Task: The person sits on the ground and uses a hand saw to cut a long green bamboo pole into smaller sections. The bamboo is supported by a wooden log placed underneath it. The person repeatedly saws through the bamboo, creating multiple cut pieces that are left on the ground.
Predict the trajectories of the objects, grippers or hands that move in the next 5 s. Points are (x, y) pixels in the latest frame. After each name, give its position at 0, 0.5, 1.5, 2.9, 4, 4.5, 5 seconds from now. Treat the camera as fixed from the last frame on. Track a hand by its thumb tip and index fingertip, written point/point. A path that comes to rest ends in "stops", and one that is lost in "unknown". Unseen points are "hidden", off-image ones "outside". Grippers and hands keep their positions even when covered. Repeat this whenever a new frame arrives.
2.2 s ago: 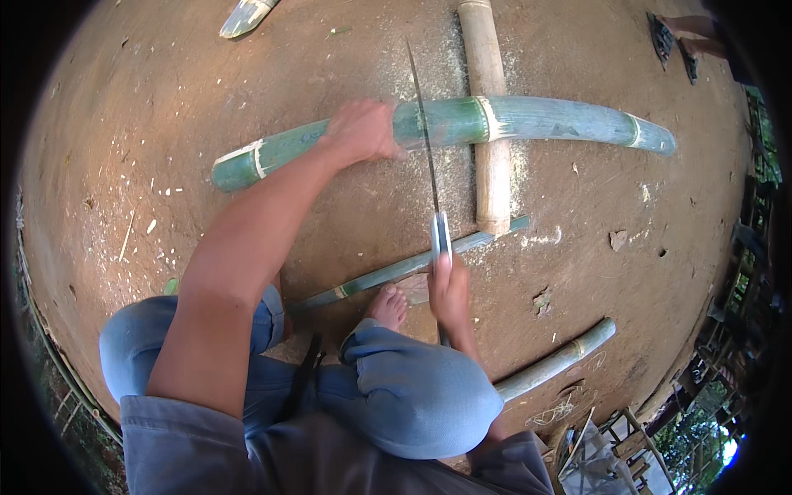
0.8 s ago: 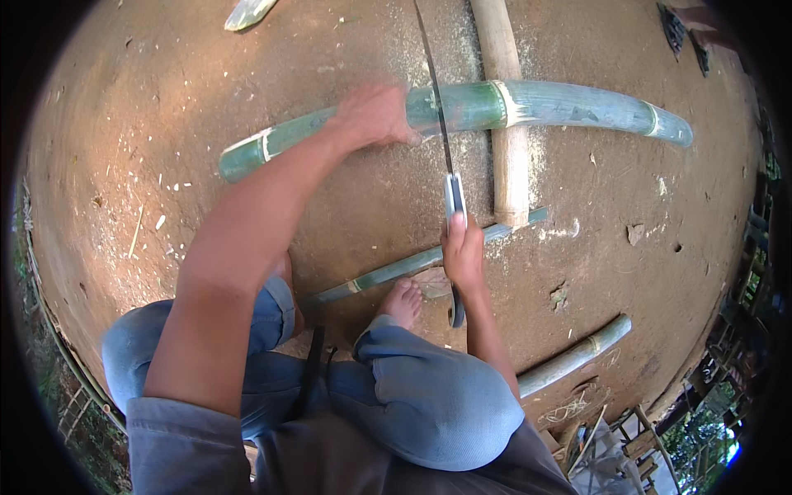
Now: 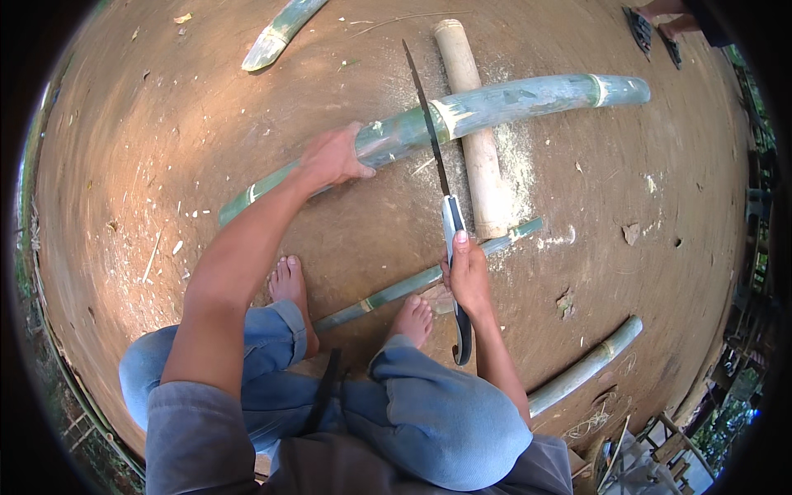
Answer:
hand saw with black and white handle: (450, 200) (423, 204) (440, 256) (415, 225) (396, 180) (416, 246) (400, 181)
left hand: (368, 174)/(358, 132) (371, 174)/(358, 139) (374, 179)/(358, 140) (364, 133)/(354, 140) (366, 122)/(351, 139) stops
right hand: (460, 232)/(448, 258) (434, 232)/(434, 260) (440, 269)/(439, 281) (416, 250)/(425, 260) (403, 225)/(415, 240) (414, 260)/(420, 266) (410, 224)/(417, 240)

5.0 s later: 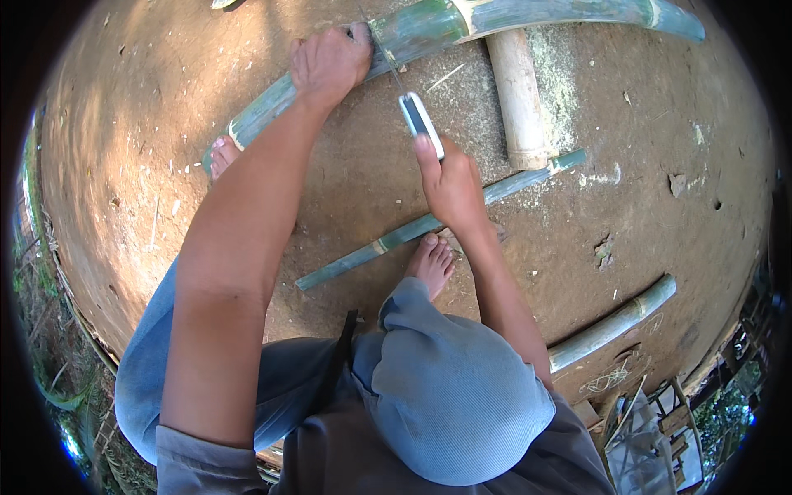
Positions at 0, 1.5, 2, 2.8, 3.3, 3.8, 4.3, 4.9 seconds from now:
hand saw with black and white handle: (408, 99) (441, 130) (462, 117) (436, 124) (446, 159) (404, 72) (434, 84) (482, 102)
long thick green bamboo pole: (431, 25) (421, 22) (424, 21) (423, 19) (428, 24) (425, 21) (418, 22) (418, 12)
left hand: (358, 31)/(341, 54) (358, 17)/(343, 34) (319, 34)/(324, 50) (317, 19)/(324, 34) (340, 32)/(333, 57) (344, 32)/(334, 53) (323, 22)/(334, 43) (304, 44)/(313, 38)
right hand: (423, 152)/(434, 170) (444, 160)/(445, 187) (483, 152)/(461, 186) (443, 159)/(443, 179) (445, 179)/(449, 192) (416, 118)/(424, 139) (445, 118)/(434, 150) (492, 143)/(468, 171)

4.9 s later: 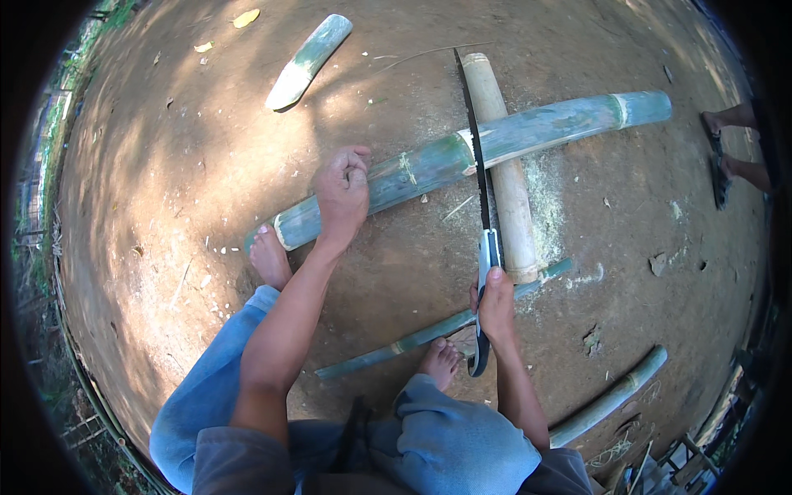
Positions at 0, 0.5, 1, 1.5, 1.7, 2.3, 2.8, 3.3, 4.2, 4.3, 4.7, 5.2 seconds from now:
hand saw with black and white handle: (489, 233) (473, 248) (457, 262) (448, 260) (470, 335) (429, 185) (446, 252) (429, 201) (433, 194) (458, 278) (429, 203) (430, 202)
long thick green bamboo pole: (445, 158) (443, 161) (458, 183) (450, 169) (458, 171) (461, 167) (452, 163) (452, 163) (452, 156) (445, 157) (448, 159) (444, 150)
left hand: (357, 174)/(364, 170) (395, 205)/(381, 164) (409, 224)/(390, 185) (403, 219)/(377, 187) (411, 216)/(384, 186) (411, 213)/(382, 177) (401, 214)/(378, 182) (410, 208)/(385, 169) (402, 206)/(379, 164) (399, 205)/(377, 168) (402, 205)/(378, 174) (393, 196)/(373, 163)
right hand: (496, 266)/(475, 287) (479, 279)/(469, 299) (463, 292)/(459, 304) (453, 295)/(456, 306) (467, 342)/(467, 339) (441, 243)/(447, 251) (447, 286)/(452, 289) (437, 236)/(442, 254) (444, 245)/(448, 261) (462, 296)/(461, 313) (435, 232)/(441, 252) (442, 242)/(447, 265)

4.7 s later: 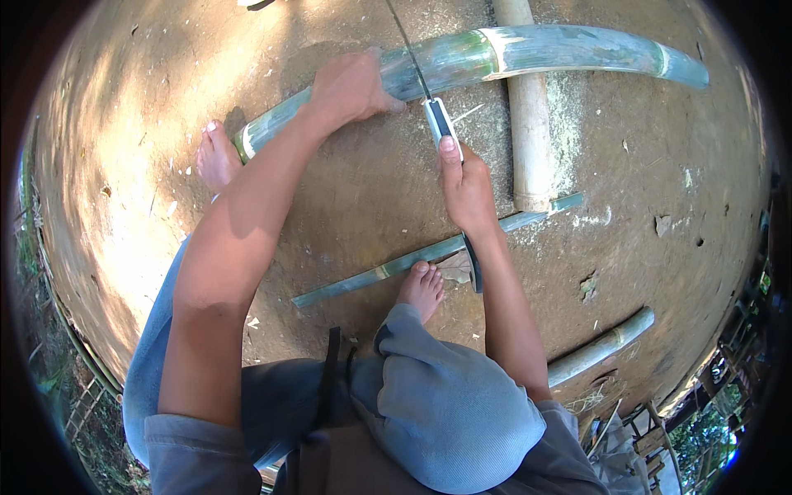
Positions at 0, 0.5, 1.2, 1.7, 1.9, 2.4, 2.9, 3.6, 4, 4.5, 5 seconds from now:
hand saw with black and white handle: (433, 104) (434, 103) (443, 101) (431, 80) (433, 103) (465, 135) (458, 145) (475, 156) (448, 139) (412, 122) (414, 122)
long thick green bamboo pole: (459, 58) (455, 47) (467, 48) (462, 48) (463, 57) (469, 70) (469, 71) (467, 60) (458, 49) (417, 43) (409, 41)
left hand: (398, 105)/(370, 69) (387, 94)/(365, 56) (391, 95)/(368, 52) (392, 102)/(371, 57) (396, 103)/(376, 57) (405, 120)/(380, 59) (408, 126)/(384, 69) (405, 111)/(382, 59) (397, 102)/(369, 53) (372, 95)/(351, 48) (366, 84)/(351, 33)
right hand: (439, 138)/(442, 163) (447, 152)/(448, 180) (455, 153)/(452, 177) (439, 124)/(443, 149) (441, 140)/(441, 165) (471, 176)/(457, 198) (462, 187)/(457, 202) (477, 195)/(470, 208) (455, 178)/(454, 191) (424, 163)/(433, 171) (431, 162)/(432, 165)

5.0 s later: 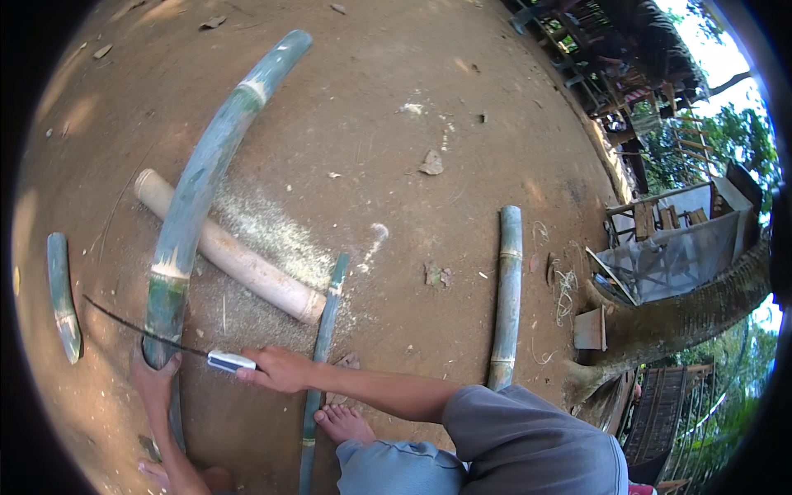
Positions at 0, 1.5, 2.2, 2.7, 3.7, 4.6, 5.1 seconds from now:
hand saw with black and white handle: (213, 358) (245, 342) (237, 349) (231, 353) (197, 328) (300, 383) (196, 332)
long thick green bamboo pole: (167, 297) (103, 364) (103, 364) (177, 289) (180, 274) (181, 277) (173, 272)
left hand: (175, 356)/(138, 330) outside/(138, 370) outside/(140, 387) (182, 360)/(136, 344) (189, 343)/(157, 333) (188, 351)/(155, 338) (185, 342)/(150, 334)
right hand: (243, 372)/(251, 364) (270, 372)/(268, 360) (257, 371)/(265, 364) (251, 373)/(260, 357) (233, 353)/(250, 346) (273, 378)/(293, 380) (221, 354)/(241, 354)

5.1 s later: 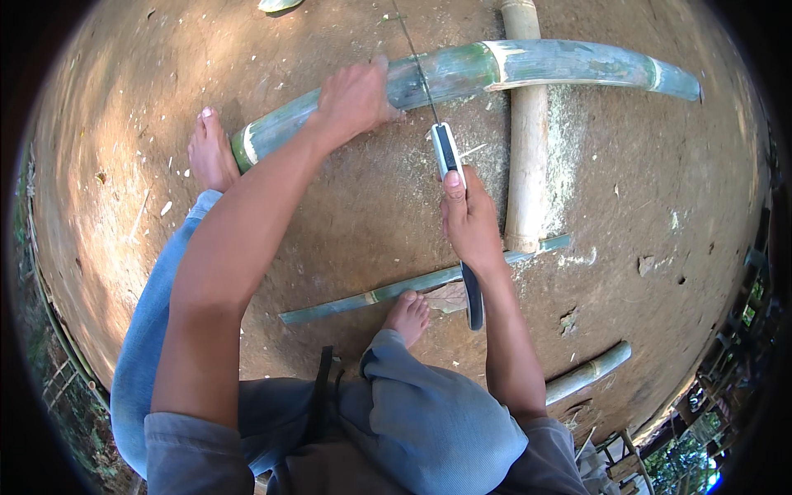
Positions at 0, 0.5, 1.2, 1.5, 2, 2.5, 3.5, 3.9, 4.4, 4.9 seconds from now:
hand saw with black and white handle: (441, 129) (451, 140) (465, 209) (419, 80) (468, 181) (462, 210) (452, 211) (450, 214) (453, 223) (456, 224)
long thick green bamboo pole: (462, 69) (467, 67) (456, 65) (462, 73) (468, 100) (472, 114) (468, 120) (469, 120) (479, 108) (479, 108)
left hand: (398, 118)/(373, 76) (394, 111)/(371, 73) (390, 109)/(373, 70) (386, 118)/(372, 75) (389, 145)/(378, 94) (397, 142)/(383, 107) (409, 121)/(390, 114) (408, 121)/(392, 112) (429, 166)/(372, 92) unknown
right hand: (447, 171)/(444, 189) (457, 199)/(455, 207) (465, 222)/(458, 225) (439, 115)/(428, 152) (480, 224)/(463, 247) (470, 248)/(459, 263) (461, 250)/(456, 267) (458, 252)/(454, 262) (460, 257)/(454, 269) (462, 257)/(455, 269)

